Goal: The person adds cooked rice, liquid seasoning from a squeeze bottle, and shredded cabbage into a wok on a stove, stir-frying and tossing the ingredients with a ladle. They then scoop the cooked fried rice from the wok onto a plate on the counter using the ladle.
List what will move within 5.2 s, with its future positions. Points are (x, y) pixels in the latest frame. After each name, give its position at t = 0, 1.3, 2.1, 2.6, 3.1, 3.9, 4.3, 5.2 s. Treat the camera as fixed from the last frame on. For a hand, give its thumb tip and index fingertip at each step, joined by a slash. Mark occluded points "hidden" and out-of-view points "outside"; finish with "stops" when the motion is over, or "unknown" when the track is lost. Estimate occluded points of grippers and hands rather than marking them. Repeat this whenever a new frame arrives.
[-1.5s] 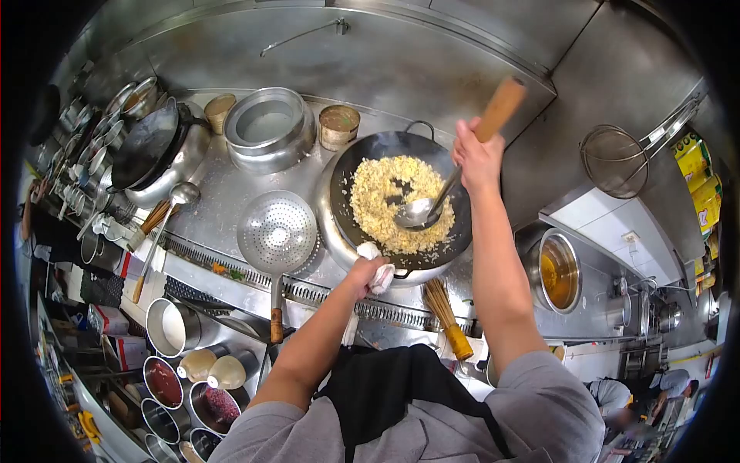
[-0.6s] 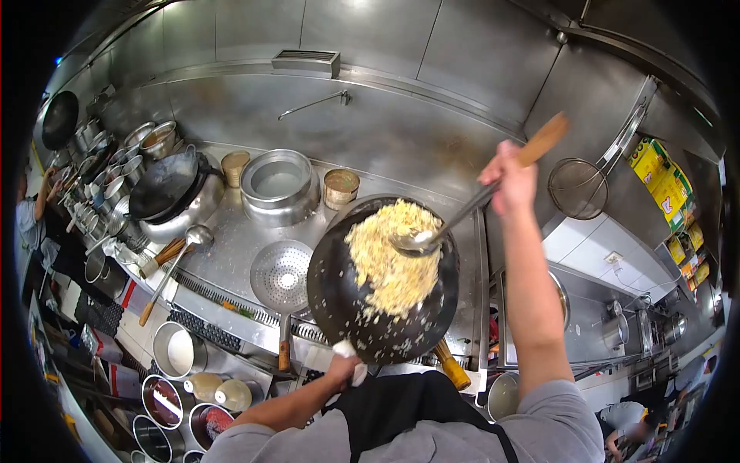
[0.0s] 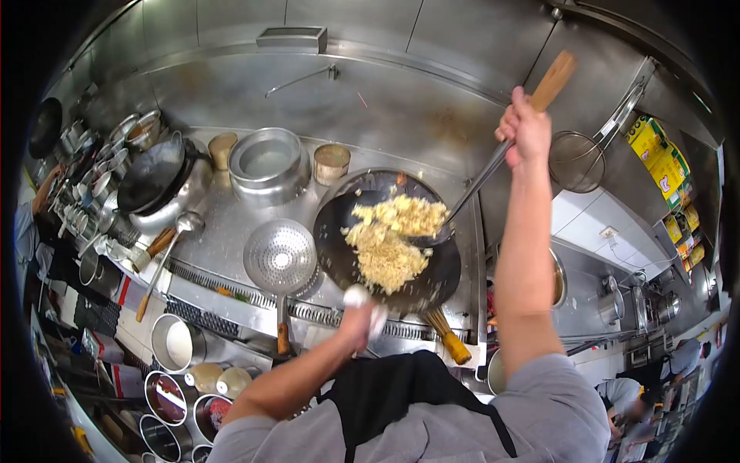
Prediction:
black wok: (387, 245) (397, 212) (397, 217) (393, 232) (382, 232) (373, 191) (369, 197) (406, 222)
steel ladle with wooden handle: (486, 174) (443, 175) (445, 210) (442, 217) (426, 209) (406, 172) (392, 168) (458, 203)
white cloth: (367, 309) (373, 275) (373, 278) (378, 287) (377, 287) (369, 269) (370, 272) (379, 280)
left hand: (372, 303)/(374, 304) (379, 268)/(379, 271) (379, 270)/(381, 274) (385, 283)/(385, 284) (382, 283)/(383, 286) (378, 267)/(374, 265) (377, 270)/(377, 270) (384, 274)/(386, 279)
right hand: (506, 97)/(511, 120) (441, 129)/(450, 141) (456, 173)/(456, 188) (462, 160)/(462, 172) (444, 156)/(444, 173) (414, 146)/(421, 161) (390, 154)/(398, 168) (472, 167)/(475, 179)

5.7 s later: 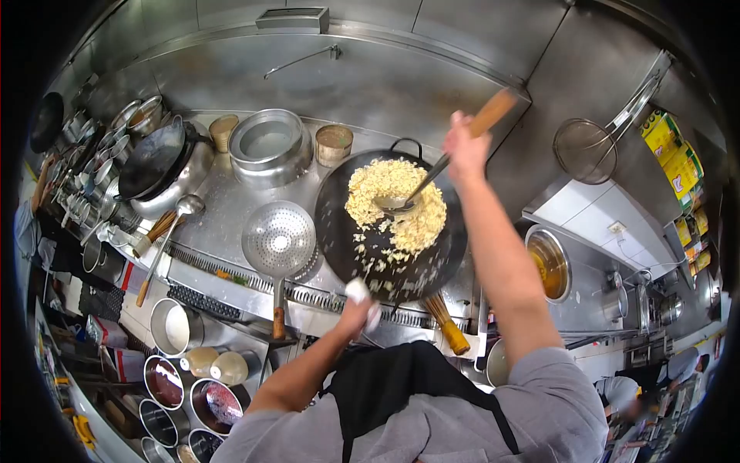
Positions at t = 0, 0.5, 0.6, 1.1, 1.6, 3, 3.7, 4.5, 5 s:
black wok: (391, 227) (373, 227) (375, 223) (391, 188) (391, 188) (389, 228) (392, 201) stops
steel ladle with wooden handle: (442, 163) (437, 157) (451, 141) (432, 159) (419, 155) (479, 175) (441, 160) (460, 189) (432, 190)
white cloth: (364, 301) (360, 306) (367, 299) (316, 299) (344, 318) hidden hidden (336, 322) (336, 322)
left hand: (371, 300)/(371, 294) (369, 301)/(370, 292) (375, 295)/(375, 289) (325, 291)/(326, 290) (340, 329)/(338, 312) (415, 285)/(401, 284) (399, 268)/(389, 269) (359, 272)/(356, 267) outside
right hand: (455, 113)/(458, 126) (447, 106)/(454, 122) (456, 79)/(463, 93) (429, 113)/(440, 127) (423, 133)/(429, 147) (511, 96)/(511, 114) (457, 111)/(464, 125) (462, 166)/(470, 175) (442, 162)/(435, 152)

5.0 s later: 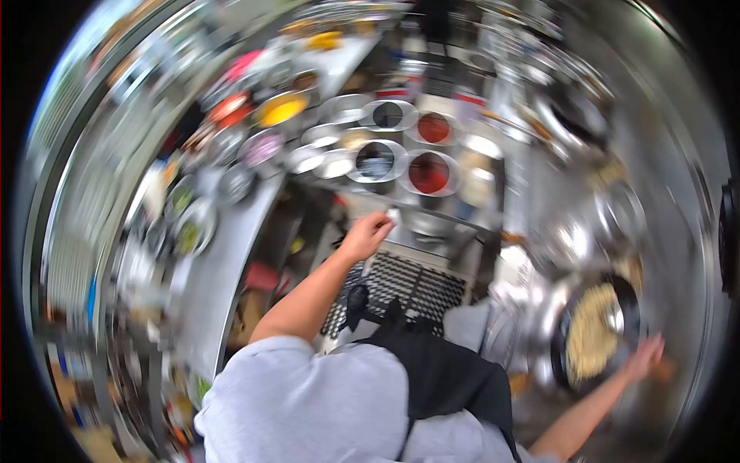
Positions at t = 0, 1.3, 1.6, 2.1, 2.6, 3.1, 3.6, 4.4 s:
steel ladle with wooden handle: (634, 345) (559, 395) (562, 408) (569, 409) (639, 337) (643, 257) (624, 198) (612, 408)
small steel cabbage bowl: (194, 228) hidden (641, 209) (635, 352) (630, 236) (618, 180) (600, 128) hidden
left hand: (392, 225)/(389, 225) (252, 149)/(253, 137) (572, 160)/(579, 133) (614, 327)/(638, 329) (591, 237)/(611, 215) (534, 136)/(544, 118) (542, 135)/(556, 118) (345, 232)/(343, 233)
right hand: (655, 341)/(658, 337) (496, 422)/(529, 424) (500, 433)/(526, 434) (503, 447)/(531, 446) (594, 376)/(620, 369) (623, 280)/(636, 272) (621, 200)/(622, 201) (571, 412)/(588, 422)

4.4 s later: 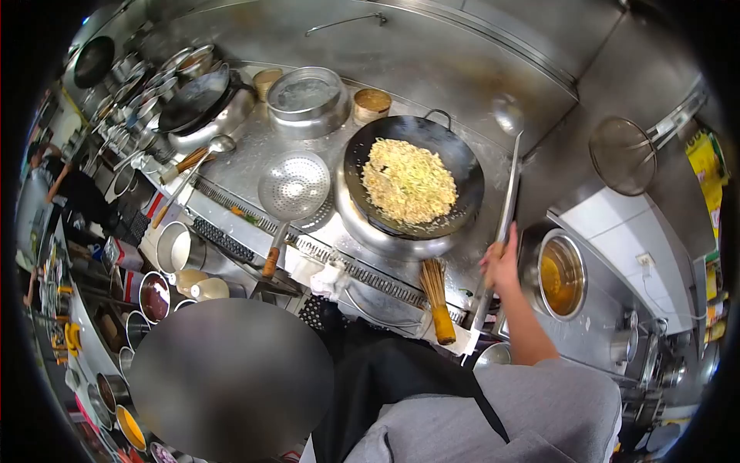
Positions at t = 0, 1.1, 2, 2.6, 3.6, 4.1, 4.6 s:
black wok: (413, 178) (402, 195) (410, 183) (400, 199) (407, 182) (404, 193) (399, 200)
steel ladle with wooden handle: (510, 194) (440, 221) (461, 250) (435, 220) (433, 136) (440, 137) (448, 114)
left hand: (242, 423)/(243, 421) (379, 284)/(368, 281) (406, 267)/(394, 263) (380, 290)/(368, 288) (382, 262)/(373, 259) (365, 280)/(357, 275) (352, 290)/(347, 283)
right hand: (489, 250)/(512, 227) (457, 291)/(450, 247) (478, 319)/(474, 280) (445, 288)/(445, 253) (449, 84)/(454, 96) (467, 87)/(475, 100) (481, 58)/(485, 73)

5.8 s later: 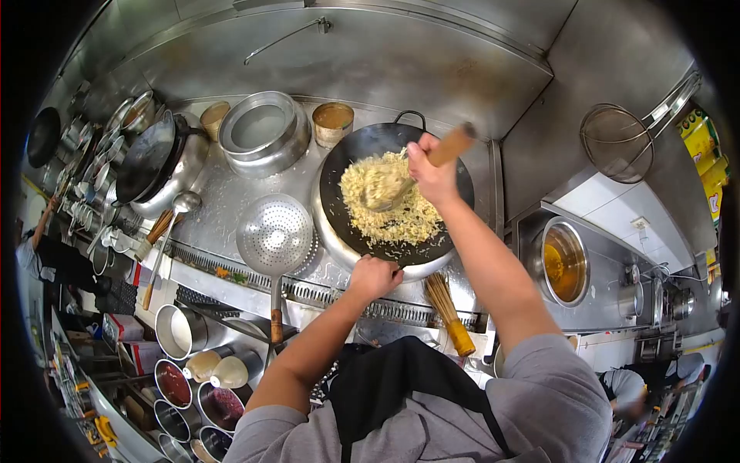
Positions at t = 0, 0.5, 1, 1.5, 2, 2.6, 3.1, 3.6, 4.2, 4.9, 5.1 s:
black wok: (397, 194) (396, 220) (376, 254) (372, 257) (378, 243) (389, 203) (396, 203) (401, 206) (400, 237) (396, 197) (396, 194)
steel ladle with wooden handle: (416, 174) (477, 166) (480, 190) (495, 211) (495, 199) (424, 279) (475, 256) (408, 264) (459, 314) (459, 248) (417, 235)
white cloth: (335, 326) (335, 326) (335, 326) (335, 326) (335, 326) (338, 322) (340, 318) (374, 270) (372, 296) (374, 263) (375, 262)
left hand: (402, 274)/(391, 276) (406, 296)/(395, 294) (383, 354)/(373, 351) (384, 352)/(375, 345) (392, 336)/(379, 333) (392, 286)/(393, 272) (343, 329)/(335, 311) (377, 253)/(384, 263) (379, 287)/(383, 291) (382, 256)/(384, 258) (381, 253)/(383, 254)
right hand: (408, 148)/(416, 160) (500, 86)/(501, 106) (539, 116)/(541, 137) (564, 127)/(564, 146) (539, 113)/(543, 137) (436, 331)/(429, 314) (495, 316)/(485, 290) (425, 316)/(422, 279) (498, 369)/(493, 333) (431, 288)/(447, 257) (417, 271)/(417, 248)

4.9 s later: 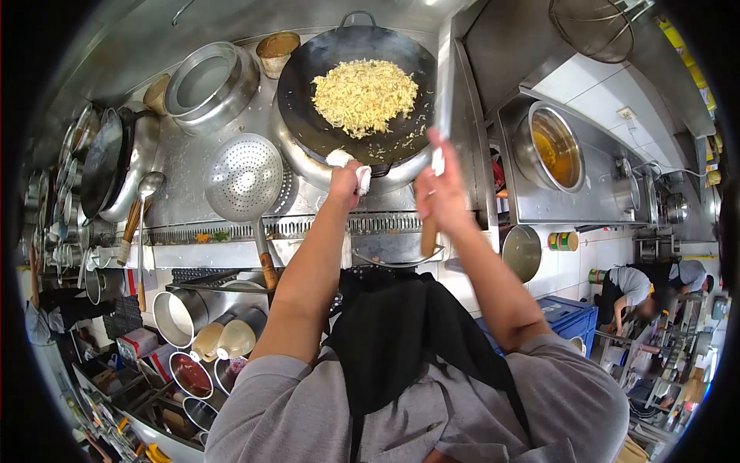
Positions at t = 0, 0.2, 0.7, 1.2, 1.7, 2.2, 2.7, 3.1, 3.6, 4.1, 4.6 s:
black wok: (361, 97) (360, 95) (366, 95) (370, 94) (357, 98) (364, 147) (366, 150) (370, 124) (358, 100) stops
steel ladle with wooden handle: (444, 122) (393, 125) (409, 117) (458, 145) (372, 133) (404, 154) (472, 147) (435, 153) (454, 97) (383, 122) (393, 138)
white cloth: (353, 170) (354, 170) (352, 169) (362, 174) (358, 174) (362, 242) (360, 257) (366, 217) (353, 171) (356, 173) (358, 176)
left hand: (360, 161)/(363, 163) (358, 158)/(361, 160) (357, 164)/(357, 166) (363, 158)/(369, 165) (367, 164)/(369, 168) (368, 226)/(371, 222) (364, 249)/(360, 240) (370, 208)/(371, 204) (361, 162)/(361, 163) (363, 158)/(367, 164) (365, 163)/(370, 168)
right hand: (423, 171)/(433, 135) (402, 163)/(396, 139) (436, 168)/(418, 145) (494, 186)/(477, 162) (422, 194)/(398, 152) (468, 219)/(436, 178) (522, 222)/(501, 180) (486, 209)/(455, 173) (437, 153)/(449, 110) (398, 172)/(386, 145) (418, 177)/(405, 151)

